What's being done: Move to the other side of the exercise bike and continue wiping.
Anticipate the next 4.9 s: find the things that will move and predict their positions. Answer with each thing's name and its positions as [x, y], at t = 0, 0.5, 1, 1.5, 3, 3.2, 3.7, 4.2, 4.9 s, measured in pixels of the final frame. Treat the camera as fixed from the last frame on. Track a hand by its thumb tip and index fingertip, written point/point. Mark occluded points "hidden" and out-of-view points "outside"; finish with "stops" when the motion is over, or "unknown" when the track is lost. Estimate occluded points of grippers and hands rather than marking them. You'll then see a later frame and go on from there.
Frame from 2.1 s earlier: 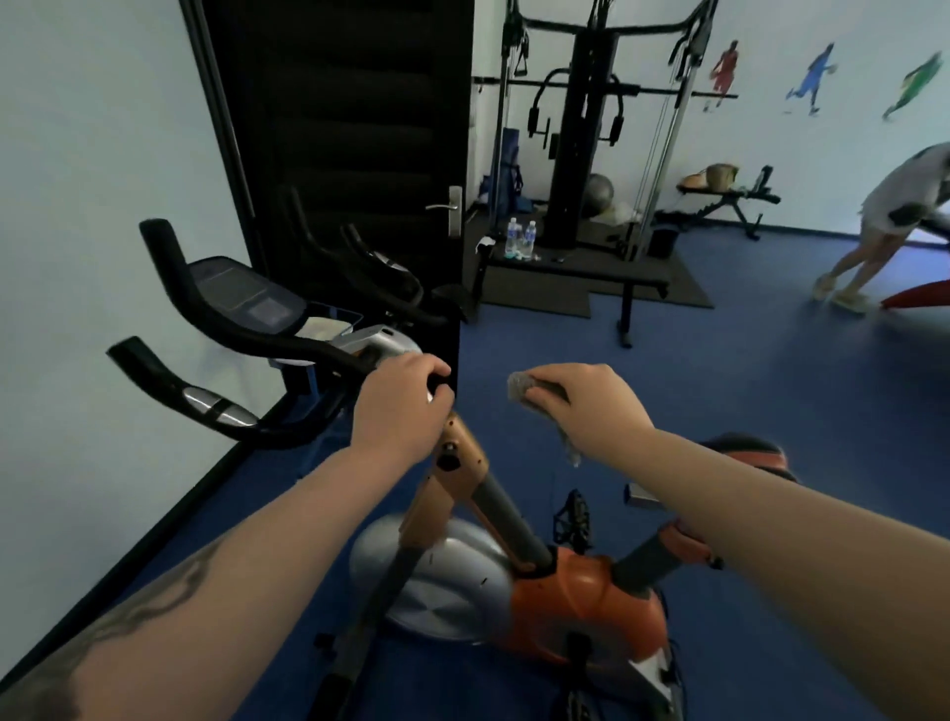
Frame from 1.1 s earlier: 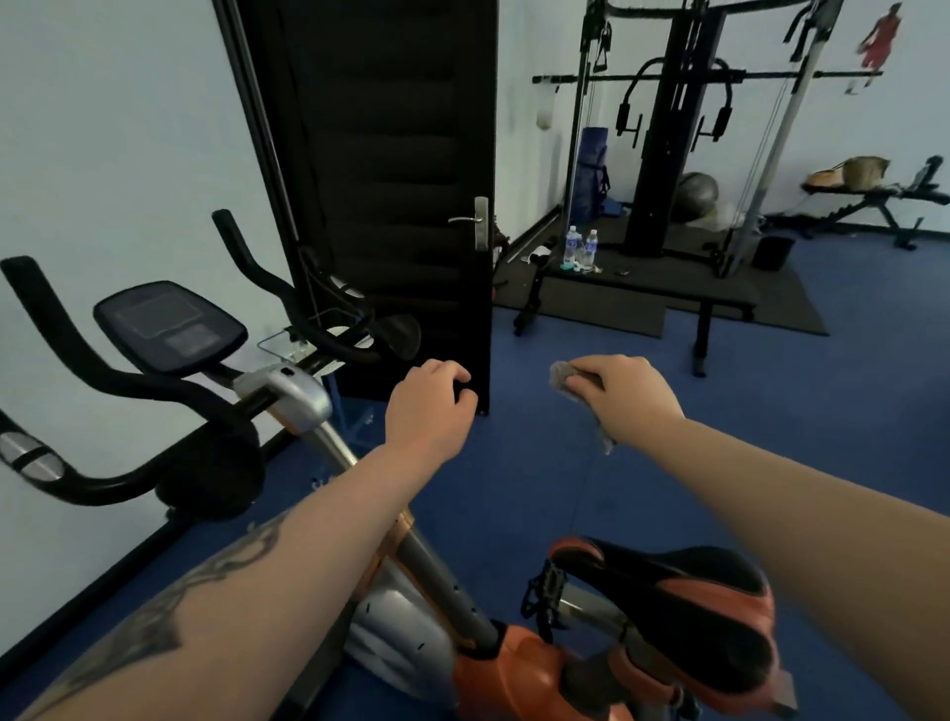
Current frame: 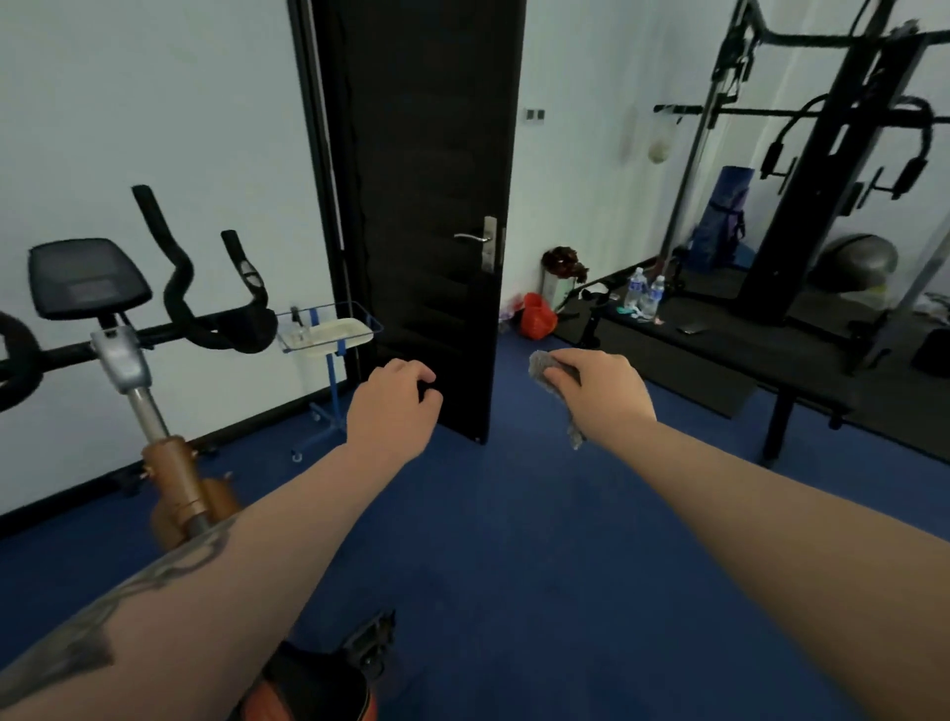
small gray cloth: [546, 372] [540, 299] [533, 265] [442, 257] [239, 314] [236, 314] [228, 320] [222, 316] [273, 320]
left hand: [430, 385]/[431, 372] [439, 326]/[433, 319] [460, 298]/[446, 295] [373, 293]/[358, 289] [220, 323]/[211, 317] stops
right hand: [552, 364]/[550, 372] [545, 291]/[540, 300] [538, 257]/[534, 268] [443, 251]/[444, 264] [257, 328]/[253, 330] [247, 320]/[240, 316] [249, 330]/[240, 328] [231, 320]/[216, 313] [268, 317]/[263, 304]

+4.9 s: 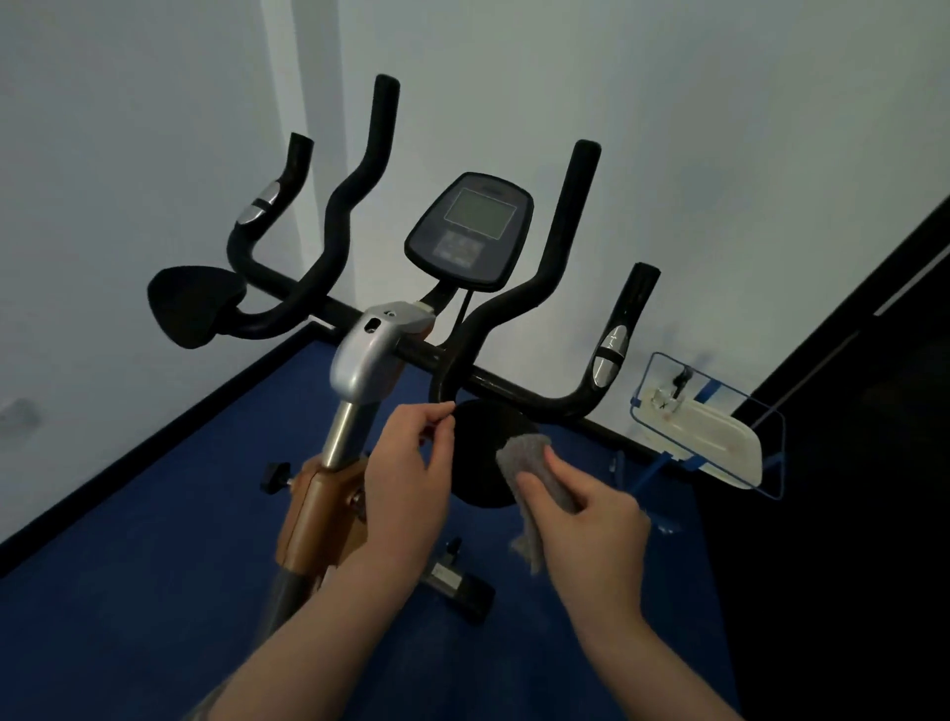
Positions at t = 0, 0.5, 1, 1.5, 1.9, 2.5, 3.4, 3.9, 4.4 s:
small gray cloth: [525, 483] [551, 396] [517, 396] [507, 391] [509, 393] [496, 384] [593, 365] [593, 362] [615, 366]
left hand: [448, 423]/[454, 407] [478, 388]/[468, 373] [466, 384]/[458, 388] [471, 380]/[468, 388] [473, 383]/[471, 390] [480, 384]/[478, 391] [573, 353]/[578, 357] [565, 350]/[567, 347] [568, 353]/[570, 352]
right hand: [521, 474]/[543, 441] [557, 419]/[547, 394] [512, 400]/[506, 388] [508, 389]/[510, 392] [512, 390]/[510, 387] [504, 374]/[505, 383] [605, 394]/[590, 377] [606, 377]/[592, 364] [609, 368]/[632, 346]

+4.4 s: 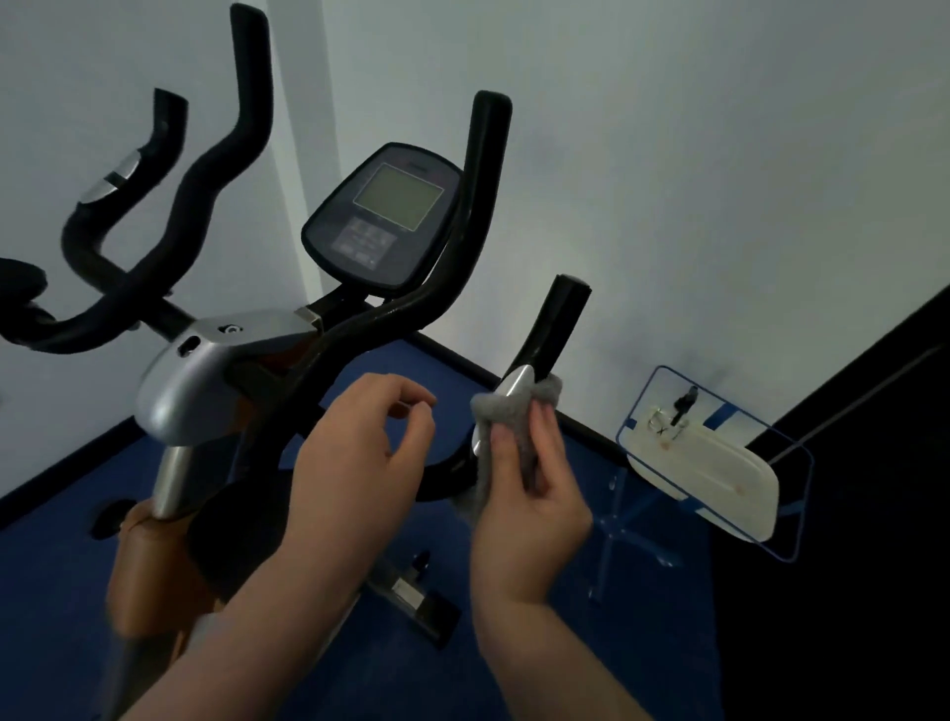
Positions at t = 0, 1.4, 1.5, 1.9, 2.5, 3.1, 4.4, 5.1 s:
small gray cloth: [508, 424] [471, 400] [455, 421] [385, 456] [322, 444] [348, 466] [248, 438] [354, 344]
left hand: [424, 407]/[435, 402] [406, 404]/[419, 400] [373, 421]/[384, 420] [278, 467]/[296, 446] [233, 467]/[255, 439] [229, 474]/[240, 459] [236, 469]/[208, 464] [290, 367]/[294, 353]
right hand: [499, 427]/[535, 396] [450, 452]/[443, 447] [438, 476]/[426, 463] [381, 499]/[363, 475] [309, 439]/[305, 419] [334, 467]/[311, 411] [272, 416]/[241, 418] [371, 332]/[338, 321]

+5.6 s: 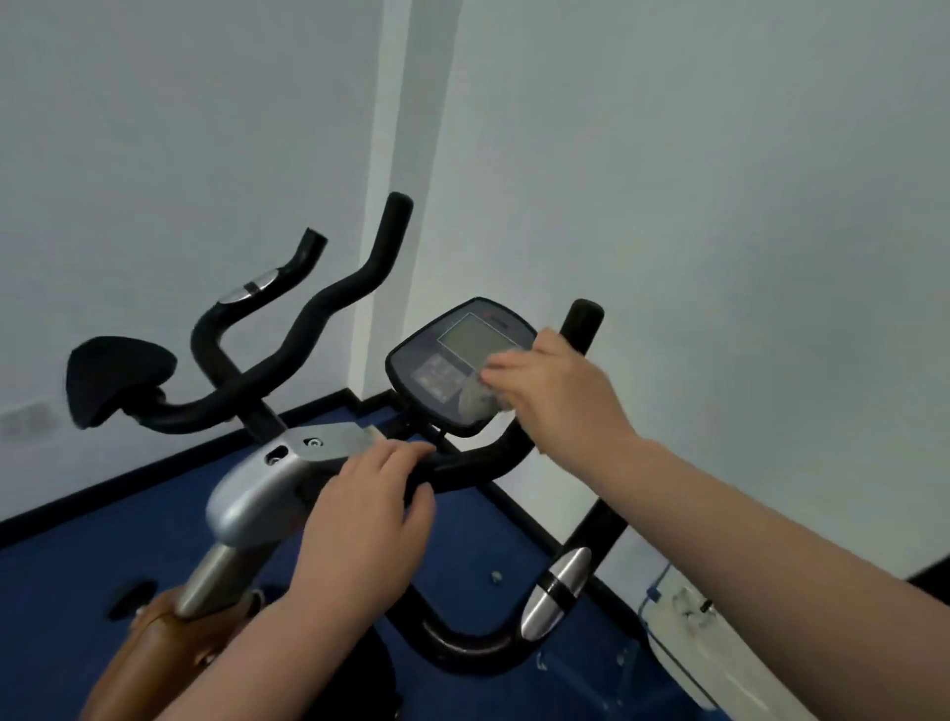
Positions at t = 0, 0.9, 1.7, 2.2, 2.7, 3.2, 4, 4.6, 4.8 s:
small gray cloth: [481, 397] [491, 429] [495, 435] [587, 278] [572, 401] [539, 418] [419, 508] [392, 475] [336, 523]
left hand: [428, 480]/[436, 445] [392, 459]/[412, 451] [442, 434]/[469, 424] [467, 448]/[487, 433] [461, 451]/[484, 434] [431, 465]/[457, 442] [367, 498]/[390, 469] [281, 562]/[313, 548] [272, 564]/[305, 563]
right hand: [501, 382]/[481, 375] [497, 403]/[495, 413] [516, 426]/[497, 429] [624, 269]/[600, 246] [592, 380]/[578, 394] [560, 403]/[549, 420] [422, 504]/[407, 529] [409, 476]/[407, 460] [348, 509]/[340, 510]

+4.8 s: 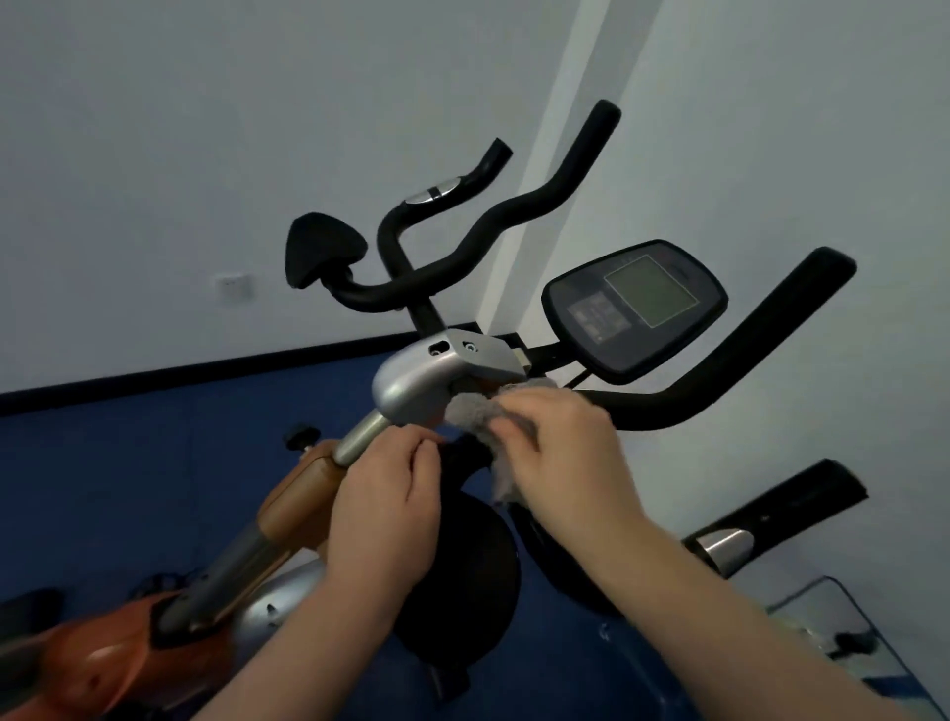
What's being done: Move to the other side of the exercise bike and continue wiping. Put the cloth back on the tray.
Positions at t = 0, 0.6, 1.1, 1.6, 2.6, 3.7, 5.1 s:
small gray cloth: [487, 422] [478, 425] [474, 415] [471, 411] [455, 394] [484, 481] outside
left hand: [428, 439]/[452, 448] [419, 436]/[436, 467] [428, 440]/[446, 446] [429, 445]/[447, 452] [422, 452]/[446, 457] [415, 448]/[442, 463] outside
right hand: [501, 412]/[492, 411] [474, 447]/[456, 440] [477, 420]/[457, 404] [461, 402]/[453, 387] [452, 385]/[442, 369] [480, 478]/[471, 478] outside

